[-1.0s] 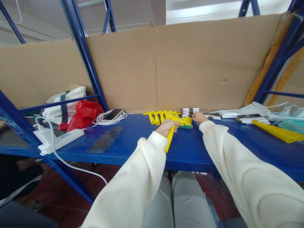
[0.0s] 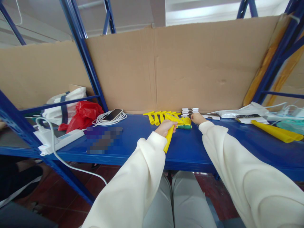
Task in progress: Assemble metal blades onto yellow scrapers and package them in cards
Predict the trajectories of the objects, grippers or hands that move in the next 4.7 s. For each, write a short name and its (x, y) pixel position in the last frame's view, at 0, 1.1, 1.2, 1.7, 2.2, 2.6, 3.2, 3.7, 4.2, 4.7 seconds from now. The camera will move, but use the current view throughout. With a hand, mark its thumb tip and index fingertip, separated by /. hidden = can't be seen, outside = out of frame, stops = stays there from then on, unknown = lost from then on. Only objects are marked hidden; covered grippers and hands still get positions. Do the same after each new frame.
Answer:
green and yellow screwdriver: (183, 127) (183, 127) (183, 127) (183, 127) (183, 127) (183, 127) (183, 127) (183, 123) (190, 112) (189, 113)
left hand: (179, 123)/(176, 122) (177, 124)/(175, 122) (177, 123)/(175, 122) (176, 124)/(175, 122) (177, 123)/(175, 121) (175, 123)/(175, 122) (176, 123)/(174, 122) (174, 122)/(172, 121) stops
right hand: (193, 119)/(190, 119) (192, 119)/(190, 120) (192, 119)/(190, 119) (193, 119)/(191, 118) (179, 121)/(179, 117) (177, 123)/(177, 118) (181, 122)/(183, 120) (185, 124)/(185, 121) (192, 103)/(194, 108) (191, 103)/(192, 107)

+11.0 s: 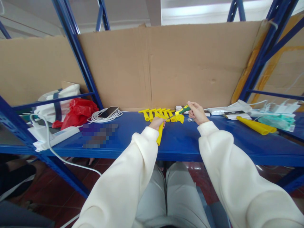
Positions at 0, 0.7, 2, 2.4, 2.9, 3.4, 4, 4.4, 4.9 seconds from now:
yellow scraper: (161, 129) (160, 129) (160, 129) (160, 129) (160, 129) (161, 129) (161, 128) (161, 128) (163, 124)
green and yellow screwdriver: (180, 112) (180, 112) (179, 111) (179, 110) (180, 111) (180, 110) (184, 113) (174, 119) (174, 125)
left hand: (166, 121)/(165, 119) (167, 122)/(165, 119) (167, 121)/(165, 119) (167, 121)/(166, 119) (167, 121)/(166, 120) (166, 121)/(166, 119) (167, 120)/(166, 119) (166, 119)/(167, 119) (169, 119)/(168, 109)
right hand: (186, 100)/(188, 105) (185, 101)/(188, 105) (185, 102)/(184, 105) (184, 104)/(187, 106) (184, 104)/(188, 108) (184, 104)/(188, 107) (185, 101)/(192, 107) (175, 116)/(181, 117) (177, 122)/(180, 122)

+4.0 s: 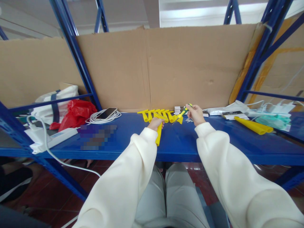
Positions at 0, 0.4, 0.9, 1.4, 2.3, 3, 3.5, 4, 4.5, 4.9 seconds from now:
yellow scraper: (160, 129) (160, 129) (162, 124) (165, 127) (166, 127) (170, 124) (171, 124) stops
green and yellow screwdriver: (182, 113) (172, 119) (172, 125) stops
left hand: (166, 120)/(165, 120) (164, 120)/(166, 120) (168, 119)/(166, 109) (170, 126)/(174, 118) (169, 126)/(175, 121) (170, 126)/(177, 121) (170, 127)/(177, 122) (171, 126)/(178, 123) (171, 125)/(178, 120) (170, 126)/(178, 119)
right hand: (183, 102)/(190, 107) (173, 116)/(180, 117) (175, 123)/(179, 123) (191, 119)/(188, 119) (184, 121)/(184, 122) (176, 119)/(178, 119) (176, 121)/(180, 118) (175, 122)/(180, 118) (177, 119)/(179, 115) (176, 117)/(179, 115)

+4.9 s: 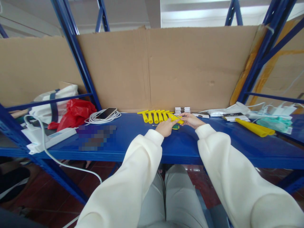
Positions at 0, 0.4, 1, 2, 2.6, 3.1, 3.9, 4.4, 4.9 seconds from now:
yellow scraper: (172, 123) (166, 117) (166, 125) (169, 130) (169, 131) (169, 131) (168, 131) (168, 130) (164, 126)
left hand: (170, 127)/(179, 120) (165, 119)/(169, 108) (172, 118)/(169, 107) (176, 127)/(176, 116) (177, 127)/(177, 116) (176, 127)/(177, 117) (176, 127)/(177, 118) (176, 125)/(176, 115) (170, 119)/(166, 111)
right hand: (177, 118)/(179, 116) (195, 117)/(194, 114) (191, 123)/(189, 124) (189, 124)/(188, 125) (176, 118)/(180, 115) (176, 117)/(179, 115) (175, 117)/(178, 118) (175, 115)/(178, 114) (173, 130)/(176, 127)

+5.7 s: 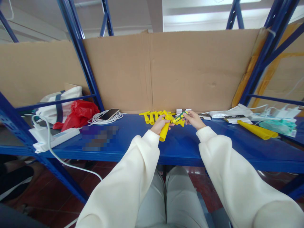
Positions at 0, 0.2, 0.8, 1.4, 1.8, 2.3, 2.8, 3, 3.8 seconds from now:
yellow scraper: (165, 127) (165, 127) (166, 128) (163, 128) (163, 129) (163, 129) (163, 130) (164, 133) (159, 135)
green and yellow screwdriver: (177, 119) (178, 119) (179, 118) (185, 112) (185, 111) (184, 111) (184, 111) (185, 112) (185, 114)
left hand: (172, 120)/(167, 113) (171, 120)/(167, 113) (171, 121)/(167, 113) (168, 121)/(164, 113) (167, 122)/(165, 113) (169, 123)/(167, 115) (170, 123)/(168, 116) (170, 127)/(169, 120) (132, 126)/(128, 119)
right hand: (178, 112)/(183, 115) (179, 111)/(184, 114) (181, 110)/(186, 113) (191, 104)/(194, 110) (192, 102)/(194, 109) (191, 102)/(194, 109) (192, 102)/(193, 109) (193, 102)/(194, 110) (190, 105)/(194, 112)

